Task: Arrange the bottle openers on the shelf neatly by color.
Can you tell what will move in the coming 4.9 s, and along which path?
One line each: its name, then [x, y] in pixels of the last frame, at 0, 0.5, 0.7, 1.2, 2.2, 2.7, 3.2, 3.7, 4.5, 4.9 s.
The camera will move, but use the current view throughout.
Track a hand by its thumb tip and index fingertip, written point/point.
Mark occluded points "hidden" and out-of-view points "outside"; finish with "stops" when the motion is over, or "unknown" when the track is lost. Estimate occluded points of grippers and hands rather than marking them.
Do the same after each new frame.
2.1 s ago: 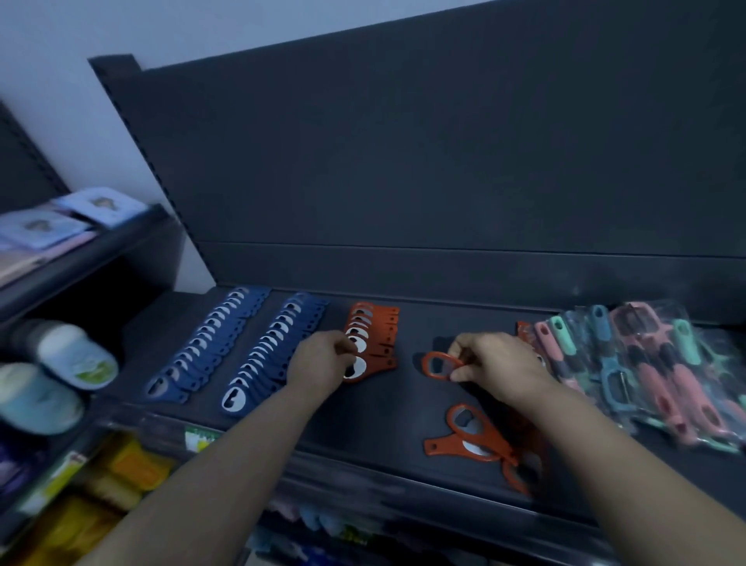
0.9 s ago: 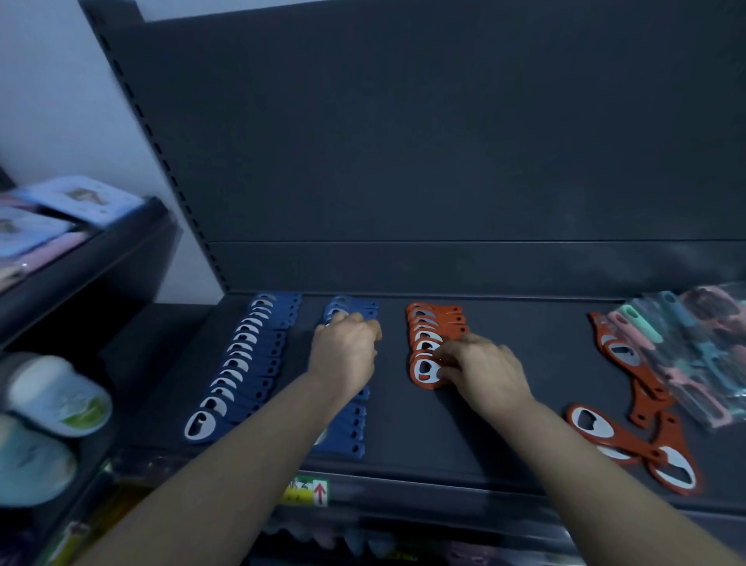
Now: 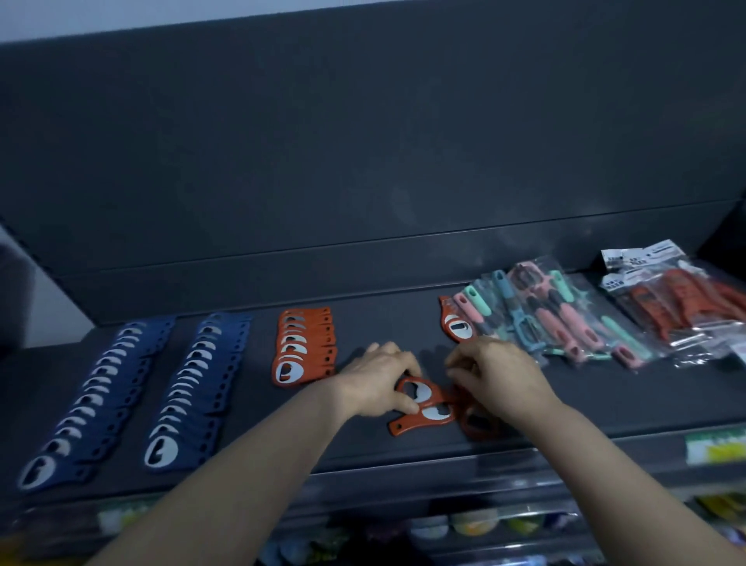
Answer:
orange bottle opener: [420, 391] [365, 354] [352, 359] [322, 380] [291, 380] [291, 380] hidden hidden hidden hidden
orange bottle opener: [423, 417] [398, 376] [392, 372] [387, 361] [291, 397] [295, 392] stops
orange bottle opener: [457, 326] [457, 326] [457, 326] [457, 326] [457, 326] [457, 326] [457, 326] [461, 330] [443, 355] [440, 352]
orange bottle opener: [478, 420] [478, 420] [478, 420] [478, 420] [478, 420] [478, 420] [478, 420] [473, 395] [484, 329] [472, 332]
left hand: [418, 405]/[419, 372] [355, 353]/[345, 348] [341, 360]/[335, 357] [313, 375]/[310, 367] [232, 349]/[231, 335] [267, 340]/[272, 327] [432, 346]/[428, 334] [435, 322]/[442, 320] [449, 346]/[432, 326] [435, 359]/[429, 346]
right hand: [452, 369]/[447, 364] [392, 376]/[408, 359] [397, 369]/[405, 349] [395, 375]/[399, 365] [292, 389]/[295, 378] [324, 374]/[322, 360] [503, 382]/[476, 376] [490, 400]/[487, 380] [492, 335]/[498, 323] [482, 340]/[489, 329]

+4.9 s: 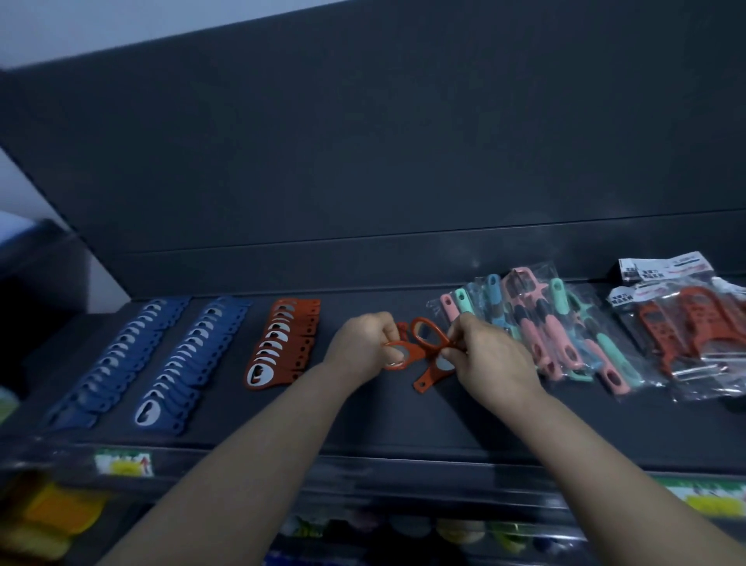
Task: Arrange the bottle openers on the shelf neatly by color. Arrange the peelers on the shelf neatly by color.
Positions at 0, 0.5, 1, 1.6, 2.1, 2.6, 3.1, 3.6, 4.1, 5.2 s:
orange bottle opener: [406, 354] [264, 395] [251, 382] [251, 382] hidden hidden hidden hidden hidden hidden
orange bottle opener: [435, 336] [309, 363] [265, 403] [259, 392] [260, 394] [260, 394] [260, 394] hidden hidden hidden
orange bottle opener: hidden [395, 347] [395, 347] [395, 347] [395, 347] [404, 346] [301, 373] [241, 412] [250, 398] hidden
orange bottle opener: [435, 371] [435, 371] [435, 371] [435, 371] [435, 371] [435, 370] [338, 346] [274, 367] [245, 413] [256, 415]
left hand: [397, 359]/[393, 346] [255, 398]/[253, 381] [241, 367]/[245, 342] [213, 349]/[223, 334] [352, 353]/[354, 348] [408, 366]/[384, 339] [295, 378]/[294, 369] [243, 411]/[241, 392] [214, 364]/[216, 352] [338, 343]/[344, 328]
right hand: [444, 346]/[452, 335] [315, 370]/[324, 358] [274, 404]/[273, 394] [262, 385]/[273, 367] [398, 376]/[423, 367] [447, 390]/[456, 367] [346, 358]/[351, 350] [285, 379]/[288, 363] [259, 414]/[259, 400] [393, 371]/[389, 362]

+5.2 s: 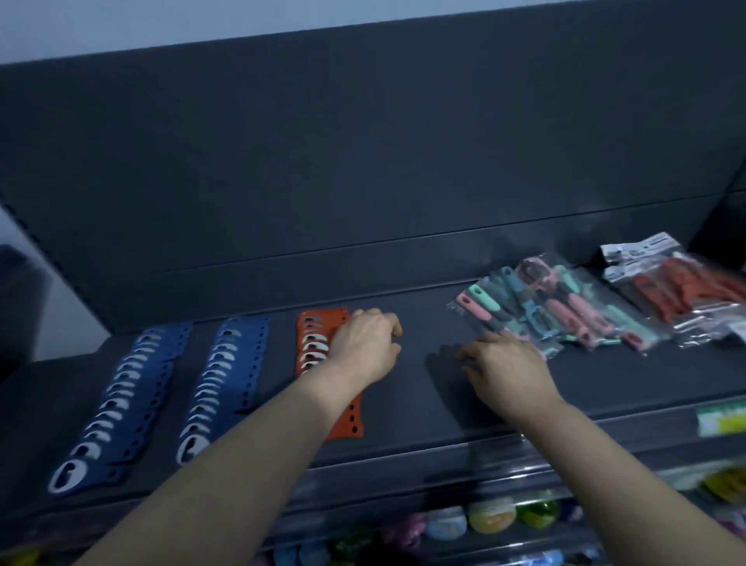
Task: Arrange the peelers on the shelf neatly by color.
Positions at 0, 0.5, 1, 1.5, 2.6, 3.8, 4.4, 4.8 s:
pink peeler in clear wrapper: [486, 317] [506, 329] [480, 319] [477, 331] [427, 309] [433, 289] stops
pink peeler in clear wrapper: [574, 300] [574, 300] [574, 300] [574, 300] [574, 300] [574, 300] [590, 298] [612, 281]
mint green peeler in clear wrapper: [500, 312] [500, 312] [500, 312] [517, 318] hidden [525, 325] stops
left hand: [400, 339]/[399, 326] [515, 316]/[486, 305] [487, 331]/[455, 316] [437, 299]/[421, 304] [417, 323]/[425, 301] [417, 308]/[424, 284] [547, 287]/[546, 283] [556, 278]/[556, 277]
right hand: [465, 357]/[454, 350] [531, 307]/[512, 297] [540, 301]/[522, 295] [500, 311]/[490, 299] [472, 302]/[457, 285] [510, 300]/[491, 295] [587, 300]/[609, 302] [621, 277]/[631, 263]

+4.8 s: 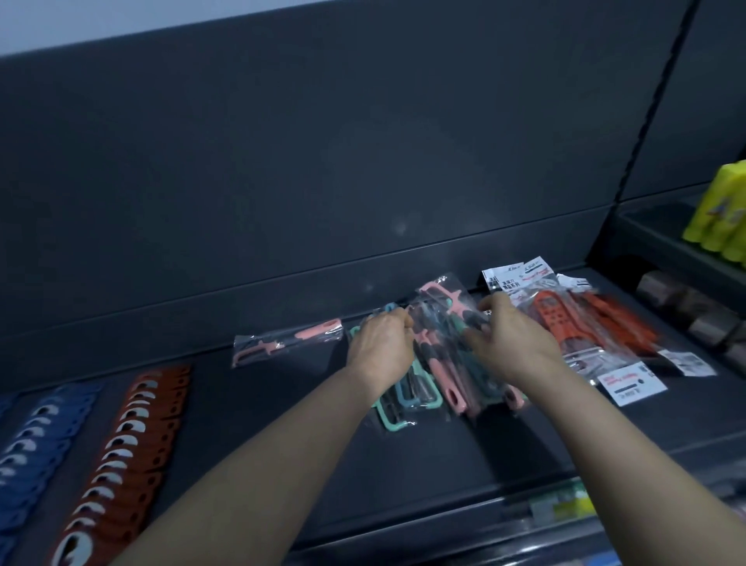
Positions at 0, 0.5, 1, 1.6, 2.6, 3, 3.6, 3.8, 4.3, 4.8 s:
pink peeler in clear wrapper: [437, 365] [437, 365] [425, 340] [329, 345] [279, 354] [281, 352] [287, 354] stops
pink peeler in clear wrapper: [469, 324] [482, 329] [474, 320] [371, 327] [317, 343] [291, 365] stops
left hand: [404, 326]/[409, 321] [438, 324]/[406, 318] [425, 316]/[420, 316] [285, 341]/[288, 338] [253, 373]/[247, 350] [234, 359]/[236, 333] [236, 371]/[237, 349] [237, 360]/[241, 340] [389, 335]/[397, 331] [393, 327]/[404, 319]
right hand: [468, 325]/[484, 305] [494, 340]/[494, 311] [476, 332]/[484, 305] [365, 346]/[375, 325] [335, 361]/[324, 333] [301, 364]/[282, 346] [293, 364]/[278, 342] [297, 367]/[287, 345] [450, 348]/[454, 341] [451, 358]/[451, 339]

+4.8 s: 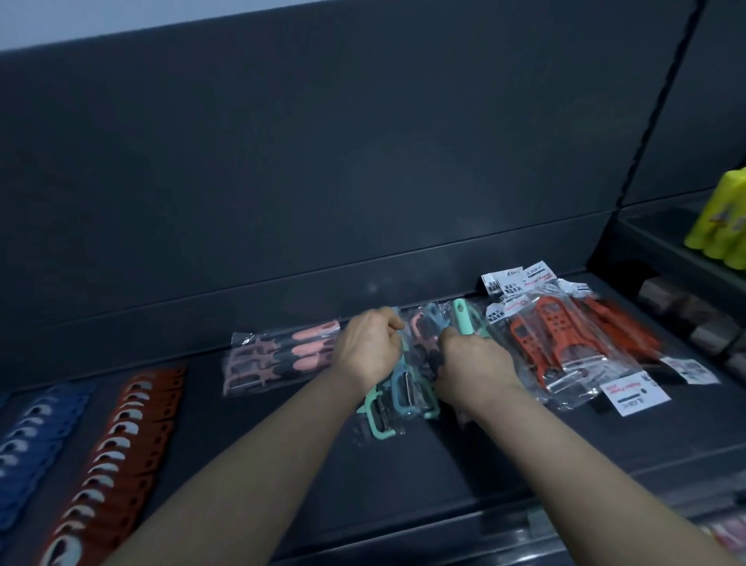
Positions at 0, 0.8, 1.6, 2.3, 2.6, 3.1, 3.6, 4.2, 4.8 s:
pink peeler in clear wrapper: [438, 356] [512, 326] [517, 320] [487, 294] [439, 304] [375, 325] [305, 337] [300, 360] [266, 409]
pink peeler in clear wrapper: hidden [501, 387] [500, 388] [473, 336] [408, 335] [341, 365] [273, 391] [276, 386] [281, 380]
left hand: [390, 330]/[401, 323] [403, 353]/[395, 340] [490, 358]/[476, 363] [467, 320]/[470, 328] [381, 326]/[398, 320] [314, 360]/[310, 337] [227, 390]/[225, 388] [241, 384]/[229, 374] [218, 413]/[213, 412]
right hand: [448, 363]/[448, 344] [524, 344]/[518, 315] [534, 340]/[534, 301] [471, 313]/[481, 348] [443, 359]/[436, 341] [375, 359]/[372, 350] [321, 373]/[306, 363] [311, 374]/[315, 352] [286, 400]/[281, 387]

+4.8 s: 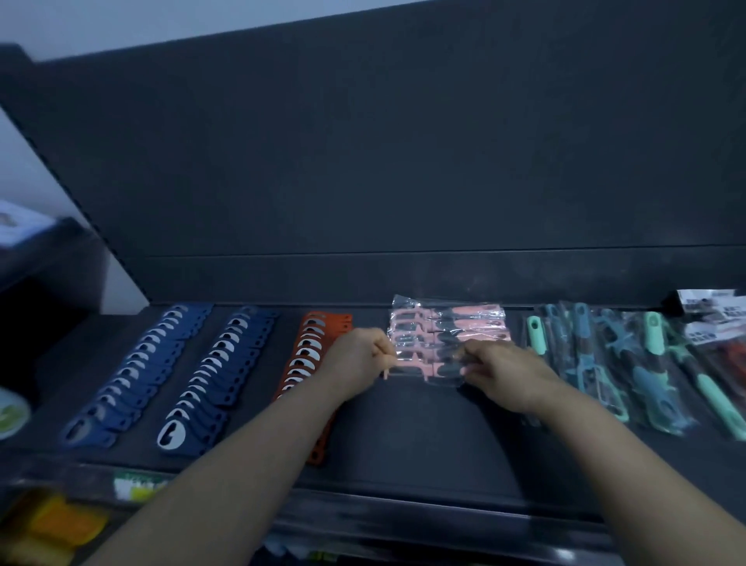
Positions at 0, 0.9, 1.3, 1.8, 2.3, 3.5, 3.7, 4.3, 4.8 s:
pink peeler in clear wrapper: [439, 369] [455, 358] [444, 357] stops
mint green peeler in clear wrapper: [537, 348] [537, 348] [537, 348] [588, 370] [485, 372] [455, 377] stops
mint green peeler in clear wrapper: [656, 356] [656, 356] [656, 356] [656, 356] [656, 356] [656, 356] [656, 356] [665, 345] [695, 329]
blue peeler in clear wrapper: [586, 359] [586, 359] [586, 359] [586, 359] [586, 359] [586, 359] [586, 359] [597, 339] [573, 337]
left hand: [394, 362]/[392, 359] [421, 359]/[417, 340] [557, 361]/[543, 361] [583, 394]/[556, 382] [455, 373]/[448, 359] [503, 352]/[494, 333] [587, 361]/[585, 357] [630, 369]/[632, 356] [598, 358]/[567, 324]
right hand: [464, 365]/[455, 353] [489, 378]/[521, 322] [631, 362]/[604, 348] [629, 366]/[603, 340] [504, 371]/[489, 344] [593, 378]/[579, 368] [706, 386]/[685, 372] [682, 370]/[689, 355] [742, 357]/[729, 322]

